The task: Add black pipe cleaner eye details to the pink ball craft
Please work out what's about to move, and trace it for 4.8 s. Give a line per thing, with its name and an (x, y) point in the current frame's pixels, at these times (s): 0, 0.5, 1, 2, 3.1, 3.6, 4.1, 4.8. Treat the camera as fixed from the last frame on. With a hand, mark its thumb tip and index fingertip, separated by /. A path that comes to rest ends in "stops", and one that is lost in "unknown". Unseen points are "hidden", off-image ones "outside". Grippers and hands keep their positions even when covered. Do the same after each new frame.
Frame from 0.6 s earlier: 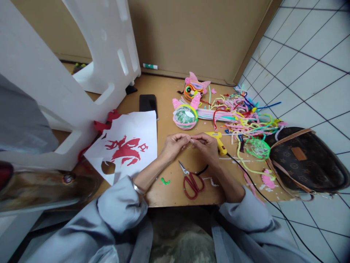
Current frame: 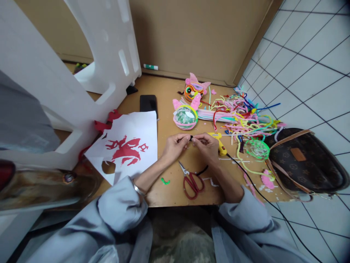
right hand: (192, 139)/(193, 139) (193, 139)/(194, 137) (194, 137)/(194, 136) (193, 137)/(193, 138) (194, 138)/(192, 139) (195, 137)/(195, 138) (198, 135)/(197, 139) (201, 134)/(198, 133)

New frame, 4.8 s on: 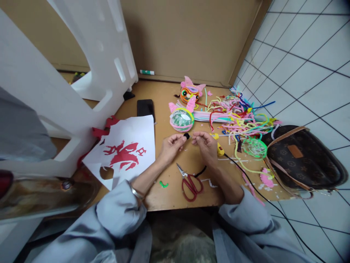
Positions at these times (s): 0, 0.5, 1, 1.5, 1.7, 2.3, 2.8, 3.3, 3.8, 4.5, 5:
small black pipe cleaner coil: (186, 136) (187, 136) (185, 134) (185, 134) (182, 132) (179, 134) stops
yellow hot glue gun: (217, 140) (217, 140) (209, 137) (210, 136) (212, 130) (209, 127) stops
right hand: (196, 136)/(194, 135) (198, 136)/(193, 135) (205, 137)/(218, 138) (209, 140)/(217, 139) (211, 136)/(218, 134) (206, 134)/(215, 131) stops

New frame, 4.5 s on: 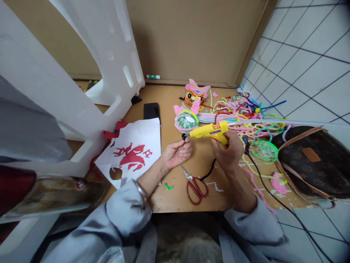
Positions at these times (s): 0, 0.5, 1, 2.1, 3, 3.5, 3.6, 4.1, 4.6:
small black pipe cleaner coil: (184, 136) (183, 136) (183, 136) (181, 131) (181, 127) (202, 119) (202, 119) (203, 120) (202, 128)
yellow hot glue gun: (213, 130) (214, 130) (217, 128) (206, 146) (227, 150) stops
clear ball craft with pink ears: (186, 121) (186, 121) (186, 121) (186, 121) (186, 121) (188, 121) (188, 122) (191, 125) (191, 129)
left hand: (186, 142)/(185, 141) (186, 142)/(184, 141) (186, 141)/(184, 141) (179, 132)/(179, 137) (176, 131)/(178, 130) (185, 126)/(179, 107) (186, 126)/(181, 107) (193, 132)/(187, 114) (193, 131)/(188, 118)
right hand: (211, 137)/(219, 135) (213, 137)/(220, 135) (215, 137)/(224, 133) (205, 133)/(201, 134) (185, 128)/(186, 130) (205, 122)/(205, 124) (205, 122)/(206, 124) (206, 123)/(207, 125) (206, 130)/(206, 131)

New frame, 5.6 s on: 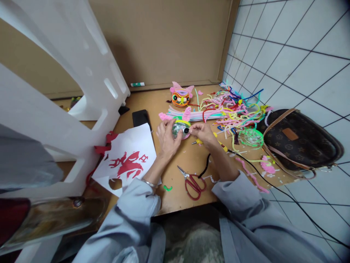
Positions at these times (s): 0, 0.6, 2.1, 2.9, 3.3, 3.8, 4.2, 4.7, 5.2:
small black pipe cleaner coil: (186, 131) (186, 131) (187, 131) (186, 130) (187, 130) (186, 131) (186, 131) (185, 154) (185, 154)
left hand: (181, 131)/(175, 120) (181, 131)/(175, 120) (181, 131)/(176, 120) (181, 131)/(176, 120) (180, 131)/(175, 120) (181, 131)/(175, 120) (181, 131)/(178, 127) (179, 131)/(182, 130) (179, 130)/(182, 129)
right hand: (190, 131)/(191, 132) (190, 131)/(190, 132) (190, 131)/(189, 132) (190, 131)/(189, 132) (191, 131)/(191, 131) (190, 131)/(189, 131) (190, 131)/(189, 131) (192, 131)/(189, 131) (189, 149)/(185, 150)

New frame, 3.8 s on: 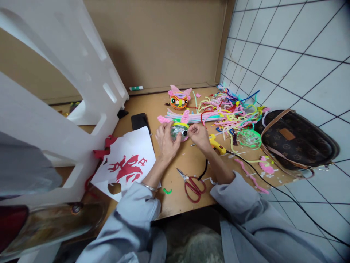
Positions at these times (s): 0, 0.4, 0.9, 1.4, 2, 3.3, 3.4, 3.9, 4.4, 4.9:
small black pipe cleaner coil: (185, 133) (185, 133) (184, 156) (184, 156) (183, 155) (182, 131) stops
left hand: (180, 133)/(173, 122) (179, 133)/(176, 129) stops
right hand: (189, 133)/(188, 133) (188, 133)/(188, 133) (190, 133)/(188, 133) (188, 151)/(184, 152) (187, 152)/(184, 153) (184, 133)/(183, 136) (184, 133)/(183, 136) (184, 134)/(182, 136) (184, 132)/(181, 128) (183, 132)/(182, 130)

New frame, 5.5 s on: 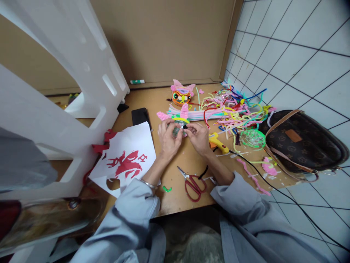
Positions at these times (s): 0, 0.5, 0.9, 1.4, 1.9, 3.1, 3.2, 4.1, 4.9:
right hand: (184, 130)/(183, 127) (186, 130)/(183, 128) (186, 130)/(184, 129) (186, 129)/(183, 129) (185, 128)/(190, 116) (186, 126)/(189, 117) (188, 125)/(190, 117) (190, 126)/(190, 120) (190, 128)/(184, 127)

